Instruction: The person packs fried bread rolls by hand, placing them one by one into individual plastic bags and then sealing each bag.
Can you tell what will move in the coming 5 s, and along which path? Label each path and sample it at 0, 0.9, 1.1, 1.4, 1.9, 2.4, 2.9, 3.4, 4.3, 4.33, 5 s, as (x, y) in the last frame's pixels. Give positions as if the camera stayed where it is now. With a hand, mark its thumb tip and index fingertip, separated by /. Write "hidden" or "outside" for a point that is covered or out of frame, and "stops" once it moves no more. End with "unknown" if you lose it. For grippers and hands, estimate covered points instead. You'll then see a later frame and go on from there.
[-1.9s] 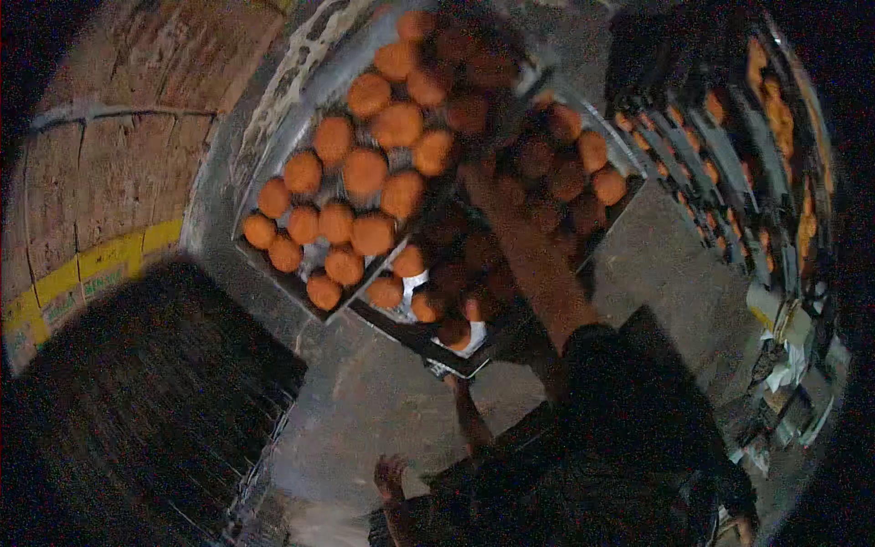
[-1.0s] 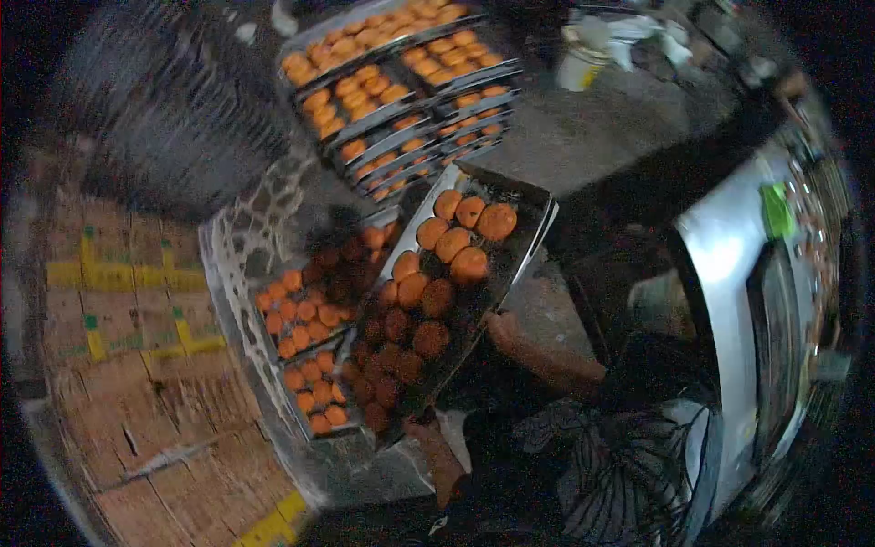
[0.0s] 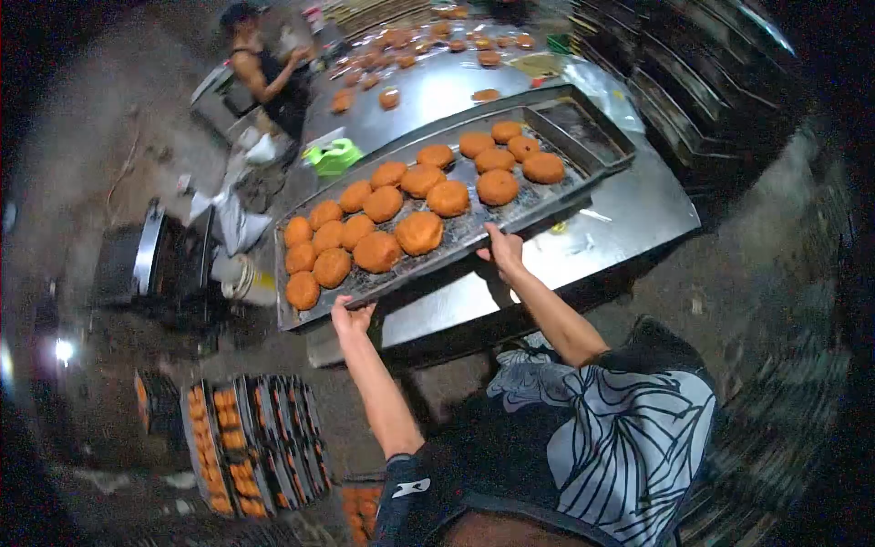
fried bread roll: (418, 232) (418, 232) (418, 232) (418, 232) (418, 232) (418, 232) (418, 232) (418, 232) (418, 232) (418, 232) (428, 215)
fried bread roll: (543, 167) (537, 146) (537, 154) stops
clear plastic bag with yellow label: hidden hidden hidden hidden hidden (543, 229) (558, 237) (565, 225) (458, 193) (444, 202) (383, 191)
left hand: (351, 294)/(356, 291) (364, 286)/(367, 290) (393, 330)/(394, 335) (427, 316)/(423, 320) (530, 245)/(514, 243) (531, 227)/(514, 222) (547, 239)/(542, 248) (584, 246)/(578, 242) (469, 205)/(469, 199) (450, 213)/(453, 209) (397, 198)/(390, 187)
right hand: (489, 222)/(488, 240) (537, 138)/(540, 136) (535, 134)/(535, 133) (537, 136)/(537, 136) (692, 296)/(698, 298) (567, 223)/(571, 198) (569, 218)/(582, 220) (599, 219)/(606, 219) (491, 177)/(466, 186) (473, 191)/(454, 200) (437, 212)/(432, 158)

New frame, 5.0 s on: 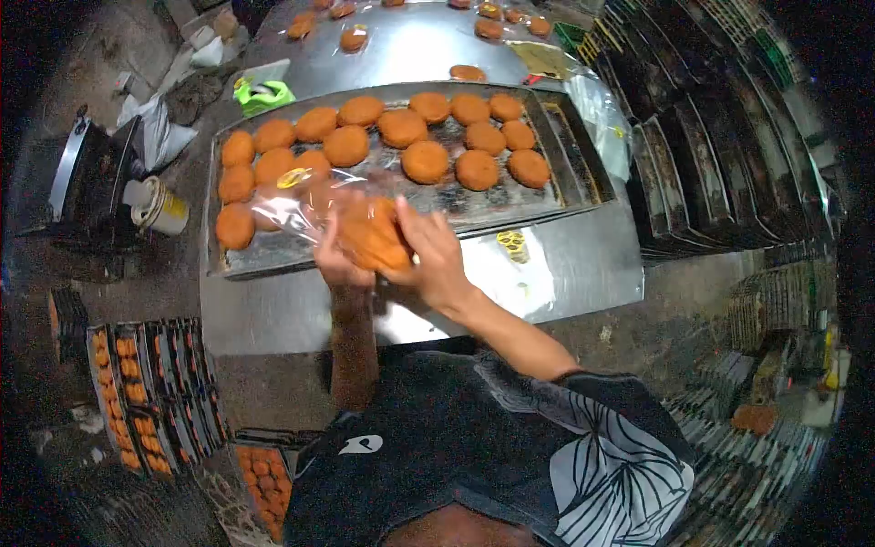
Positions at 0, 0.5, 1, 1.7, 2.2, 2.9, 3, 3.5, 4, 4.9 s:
fried bread roll: (373, 232) (481, 209) hidden hidden hidden hidden hidden hidden hidden hidden
fried bread roll: (328, 203) (328, 203) (328, 203) (328, 203) (327, 203) (434, 240) (484, 259) (535, 244) (467, 269) hidden
clear plastic bag with yellow label: (321, 202) (491, 197) (555, 173) hidden hidden hidden hidden hidden hidden hidden
clear plastic bag with yellow label: hidden hidden hidden (524, 273) (297, 292) (386, 195) (402, 182) (472, 184) (510, 247) hidden
left hand: (338, 220)/(332, 192) (470, 214)/(485, 201) (536, 292)/(530, 275) (547, 289)/(543, 286) (292, 287)/(303, 278) (387, 234)/(381, 210) (402, 208)/(402, 200) (466, 208)/(482, 200) (475, 247)/(496, 228) (525, 282)/(522, 282)
right hand: (387, 255)/(405, 189) (510, 224)/(564, 186) (553, 162)/(551, 154) (546, 297)/(541, 290) (349, 246)/(348, 222) (468, 284)/(485, 242) (514, 290)/(535, 251) (593, 274)/(615, 256) (521, 295)/(577, 234) (544, 317)/(530, 306)

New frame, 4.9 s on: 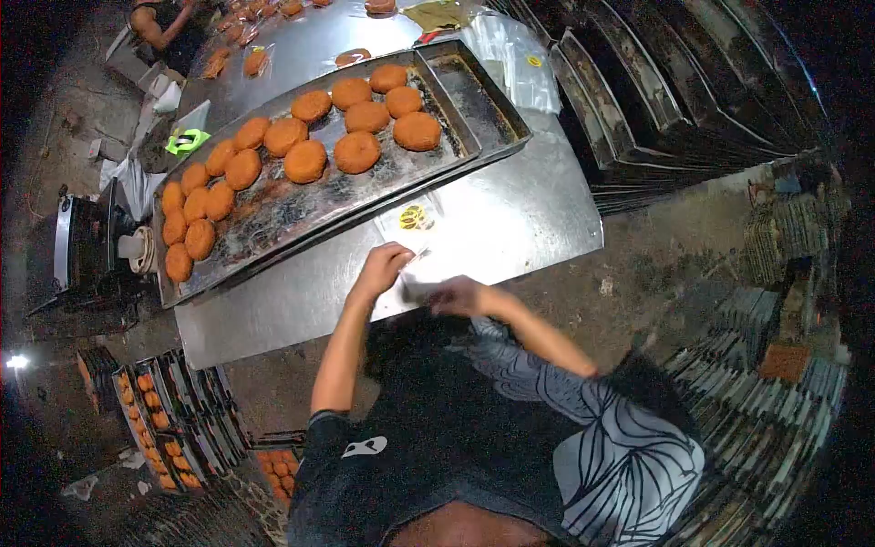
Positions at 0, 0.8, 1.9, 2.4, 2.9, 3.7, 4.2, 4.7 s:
fried bread roll: (357, 152) (357, 152) (357, 152) (357, 152) (357, 152) (317, 173) (298, 183) (298, 216)
clear plastic bag with yellow label: (417, 246) (287, 236) (371, 174) (331, 15) hidden hidden hidden hidden
clear plastic bag with yellow label: hidden hidden hidden (417, 236) (422, 259) (210, 230) (238, 170) (261, 194)
left hand: (409, 256)/(411, 256) (269, 239)/(281, 225) (400, 272)/(400, 256) (423, 262)/(425, 257) (425, 277)/(426, 275) (198, 235)/(207, 229) (265, 193)/(281, 166) (256, 208)/(287, 175)
right hand: (430, 292)/(421, 281) (295, 244)/(279, 239) (330, 141)/(337, 136) (420, 280)/(418, 263) (435, 273)/(440, 274) (298, 191)/(302, 156) (286, 212)/(309, 142) (284, 236)/(328, 152)

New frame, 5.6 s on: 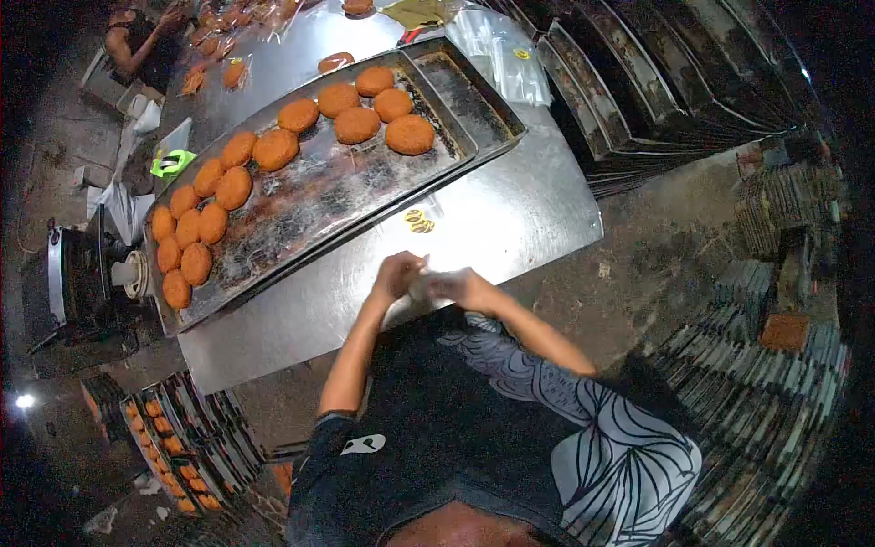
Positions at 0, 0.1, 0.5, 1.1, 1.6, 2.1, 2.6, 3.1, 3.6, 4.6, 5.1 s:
fried bread roll: (409, 134) (409, 134) (409, 134) (367, 136) (286, 217) hidden hidden hidden hidden hidden hidden
fried bread roll: (392, 104) (392, 104) (392, 104) (392, 104) (392, 104) (392, 104) (392, 104) (393, 104) (294, 214) hidden hidden
clear plastic bag with yellow label: (424, 253) (426, 247) (408, 227) (230, 237) (275, 213) hidden hidden hidden hidden hidden hidden
clear plastic bag with yellow label: hidden hidden hidden hidden hidden (428, 242) (431, 232) (240, 232) (206, 250) hidden hidden
left hand: (418, 270)/(422, 264) (415, 263)/(420, 254) (438, 249)/(441, 244) (224, 241)/(227, 231) (285, 229)/(308, 210) (438, 271)/(439, 264) (458, 262)/(454, 256) (246, 233)/(252, 224) (201, 254)/(207, 239) (414, 261)/(418, 260) (418, 298)/(415, 294)
right hand: (433, 283)/(423, 281) (433, 292)/(432, 283) (437, 241)/(433, 239) (360, 147)/(369, 125) (308, 249)/(336, 180) (423, 248)/(418, 220) (460, 261)/(456, 262) (353, 119)/(353, 115) (280, 228)/(253, 185) (435, 291)/(427, 291) (424, 251)/(411, 243)

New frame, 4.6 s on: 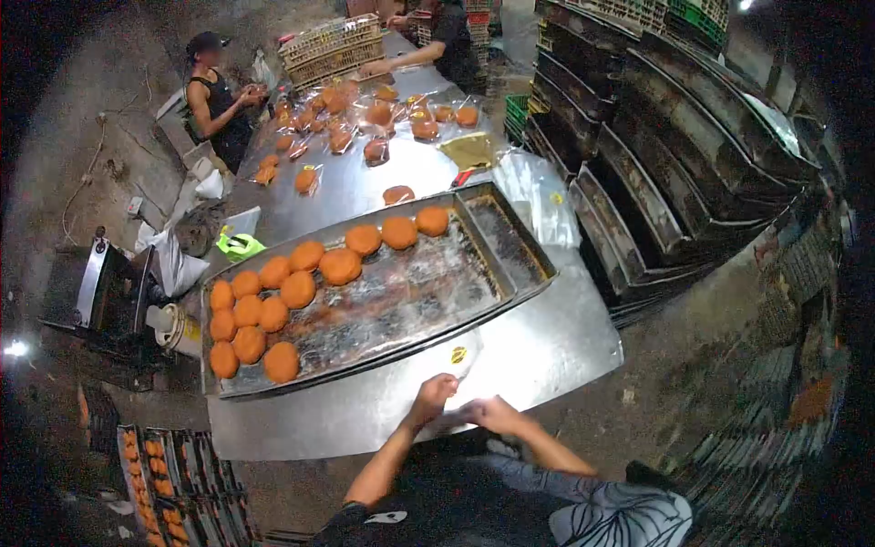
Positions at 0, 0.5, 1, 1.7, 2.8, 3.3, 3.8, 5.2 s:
fried bread roll: (432, 220) (432, 220) (432, 220) (432, 220) (432, 220) (429, 222) (342, 319) hidden
clear plastic bag with yellow label: (454, 379) (451, 380) (223, 422) (287, 360) hidden hidden hidden hidden
clear plastic bag with yellow label: hidden hidden hidden (404, 416) (451, 345) (283, 325) (287, 311) hidden
left hand: (455, 384)/(458, 384) (459, 413)/(457, 410) (217, 432)/(217, 420) (326, 388)/(336, 383) (473, 362)/(470, 359) (279, 336)/(280, 333) (311, 325)/(301, 314) (472, 377)/(473, 371)
right hand: (471, 410)/(464, 411) (466, 376)/(455, 369) (271, 374)/(272, 348) (316, 379)/(319, 358) (479, 339)/(465, 335) (411, 225)/(413, 213) (343, 328)/(337, 289) (504, 381)/(517, 349)

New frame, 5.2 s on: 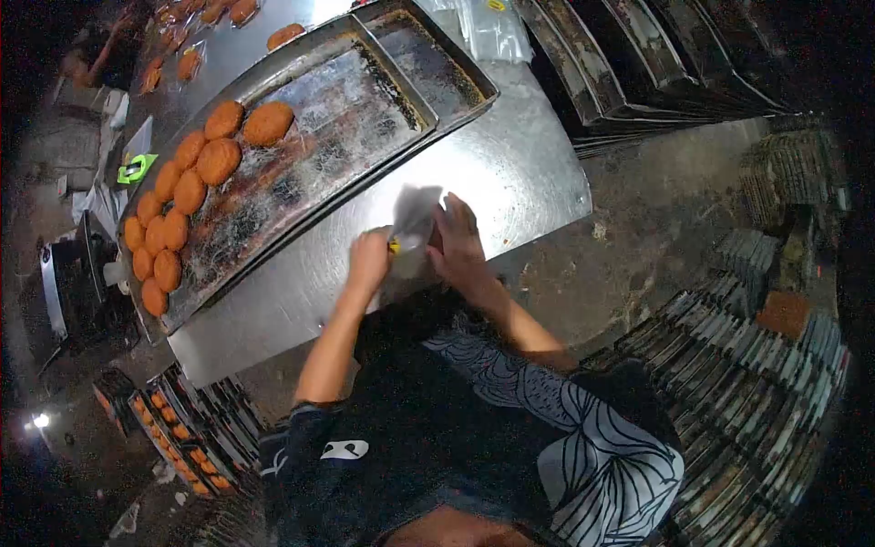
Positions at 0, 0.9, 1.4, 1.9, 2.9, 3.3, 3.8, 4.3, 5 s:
fried bread roll: (134, 234) (134, 234) (134, 234) (134, 235) (164, 298) (282, 263) hidden hidden hidden
fried bread roll: (167, 269) (167, 269) (167, 269) (167, 269) (167, 269) (167, 269) (167, 269) (167, 269) (239, 267)
clear plastic bag with yellow label: (413, 230) (367, 241) (167, 240) (168, 376) (150, 321) (271, 263) hidden hidden hidden
clear plastic bag with yellow label: hidden hidden hidden hidden hidden hidden (376, 250) (321, 247) (173, 317)
left hand: (390, 240)/(392, 232) (406, 273)/(410, 267) (196, 279)/(188, 273) (164, 383)/(162, 374) (150, 340)/(148, 307) (320, 286)/(320, 267) (387, 264)/(387, 257) (360, 271)/(358, 269) (169, 326)/(170, 308)
right hand: (429, 244)/(440, 202) (399, 287)/(408, 278) (162, 232)/(166, 220) (131, 251)/(121, 242) (171, 311)/(132, 291) (299, 260)/(289, 225) (402, 295)/(394, 281) (365, 232)/(348, 233) (195, 304)/(191, 260)

